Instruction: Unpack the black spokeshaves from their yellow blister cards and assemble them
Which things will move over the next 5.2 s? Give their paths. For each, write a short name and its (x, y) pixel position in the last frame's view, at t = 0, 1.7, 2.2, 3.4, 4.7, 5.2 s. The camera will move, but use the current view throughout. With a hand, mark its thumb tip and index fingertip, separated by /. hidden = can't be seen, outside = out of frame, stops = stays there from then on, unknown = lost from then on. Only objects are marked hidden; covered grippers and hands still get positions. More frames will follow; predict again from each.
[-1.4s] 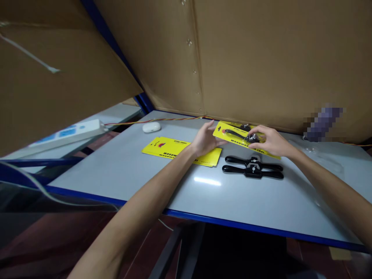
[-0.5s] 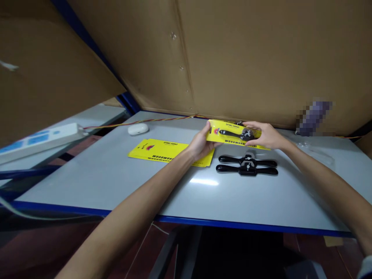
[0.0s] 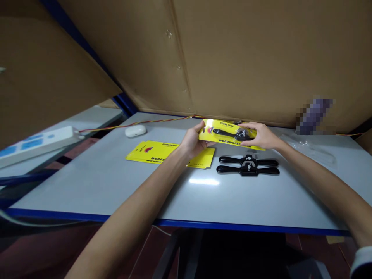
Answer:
yellow backing card: (231, 134) hidden (167, 151) stops
yellow backing card: (235, 126) (235, 126) (235, 126) (234, 126) (229, 128) (221, 134)
black spokeshave: (242, 135) (249, 153) stops
black spokeshave: (238, 124) (238, 124) (238, 124) (238, 124) (235, 129) (232, 134)
clear plastic blister cover: (237, 134) (267, 122) (303, 148) (313, 151) stops
clear plastic blister cover: hidden (237, 125) (237, 125) (236, 125) (233, 129) (228, 134)
right hand: (240, 144)/(236, 127) (270, 131)/(268, 122) (302, 150)/(302, 140) (245, 131)/(240, 125) (236, 137)/(230, 119) (235, 140)/(229, 125)

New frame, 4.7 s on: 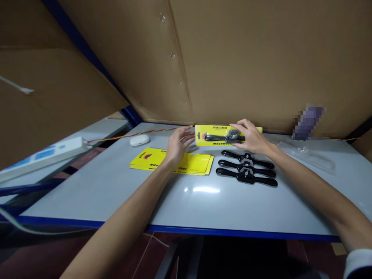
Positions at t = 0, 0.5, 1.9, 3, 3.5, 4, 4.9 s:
yellow backing card: (227, 136) (219, 142) hidden (170, 160) stops
black spokeshave: (233, 136) (231, 141) (243, 148) stops
clear plastic blister cover: (230, 136) (226, 141) (299, 149) (299, 152) stops
left hand: (187, 131)/(191, 130) (203, 137)/(206, 136) unknown
right hand: (234, 144)/(228, 127) (233, 146)/(227, 133) (299, 147)/(300, 139) (287, 151)/(283, 142) (271, 162)/(263, 160) (243, 179)/(246, 177) (253, 178)/(245, 176)

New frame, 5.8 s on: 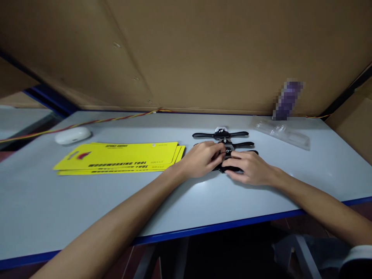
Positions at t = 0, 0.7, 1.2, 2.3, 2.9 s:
right hand: (227, 170)/(224, 168) (276, 211)/(281, 220) (225, 155)/(223, 155) (225, 151)/(227, 148) (226, 168)/(226, 165)

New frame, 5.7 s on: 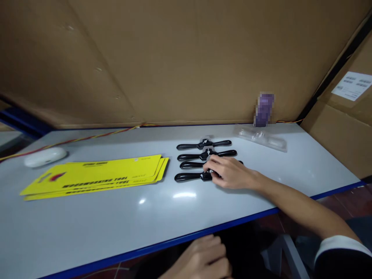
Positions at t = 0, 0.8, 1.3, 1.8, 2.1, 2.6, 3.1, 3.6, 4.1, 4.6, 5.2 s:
small silver thumb screw: hidden (211, 171) (210, 172) (209, 171) (209, 170) (210, 173) (241, 144) (240, 148) (240, 151) stops
small black cap plate: hidden hidden hidden hidden hidden hidden (212, 170) (212, 170) (214, 170) (239, 139) hidden
left hand: (225, 265)/(222, 272) (206, 191)/(208, 177) (210, 194)/(208, 173) (209, 192)/(207, 173) (208, 192)/(207, 174) (209, 192)/(208, 173) (208, 193)/(207, 173) (208, 192)/(208, 173) (208, 192)/(209, 169) (207, 191)/(205, 170) (208, 191)/(205, 171)
right hand: (212, 173)/(204, 173) (216, 169)/(214, 170) (211, 173)/(207, 172) (213, 168)/(205, 173) (207, 171)/(209, 169) (214, 174)/(208, 175) (241, 145)/(236, 144) (217, 165)/(217, 161) (214, 174)/(215, 169) (242, 144)/(238, 142) (246, 141)/(246, 137)

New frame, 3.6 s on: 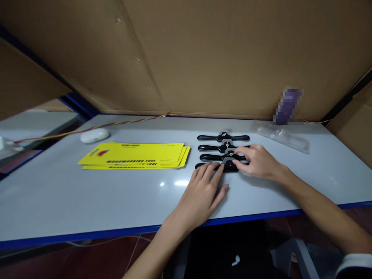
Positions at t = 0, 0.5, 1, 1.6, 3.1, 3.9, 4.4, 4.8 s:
black spokeshave: (230, 167) (230, 168) (230, 168) (230, 168) (231, 176) stops
small black cap plate: (230, 164) (232, 164) (259, 135) hidden (268, 143) stops
right hand: (235, 159)/(235, 155) (232, 167)/(233, 163) (262, 140)/(257, 138) (266, 138)/(265, 134) (228, 158)/(239, 168) (229, 159)/(235, 164) (234, 162)/(235, 165) (235, 159)/(237, 154)

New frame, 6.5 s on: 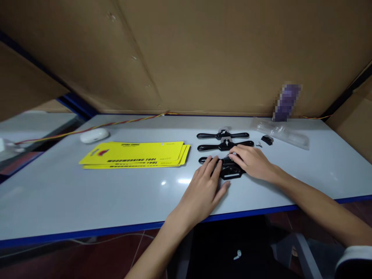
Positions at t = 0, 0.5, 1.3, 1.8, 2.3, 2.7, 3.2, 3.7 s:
right hand: (231, 155)/(229, 157) (231, 155)/(230, 157) (229, 160)/(230, 156) (228, 158)/(230, 157) (235, 157)/(227, 161) (233, 159)/(225, 162) (236, 163)/(224, 169) (240, 151)/(230, 154)

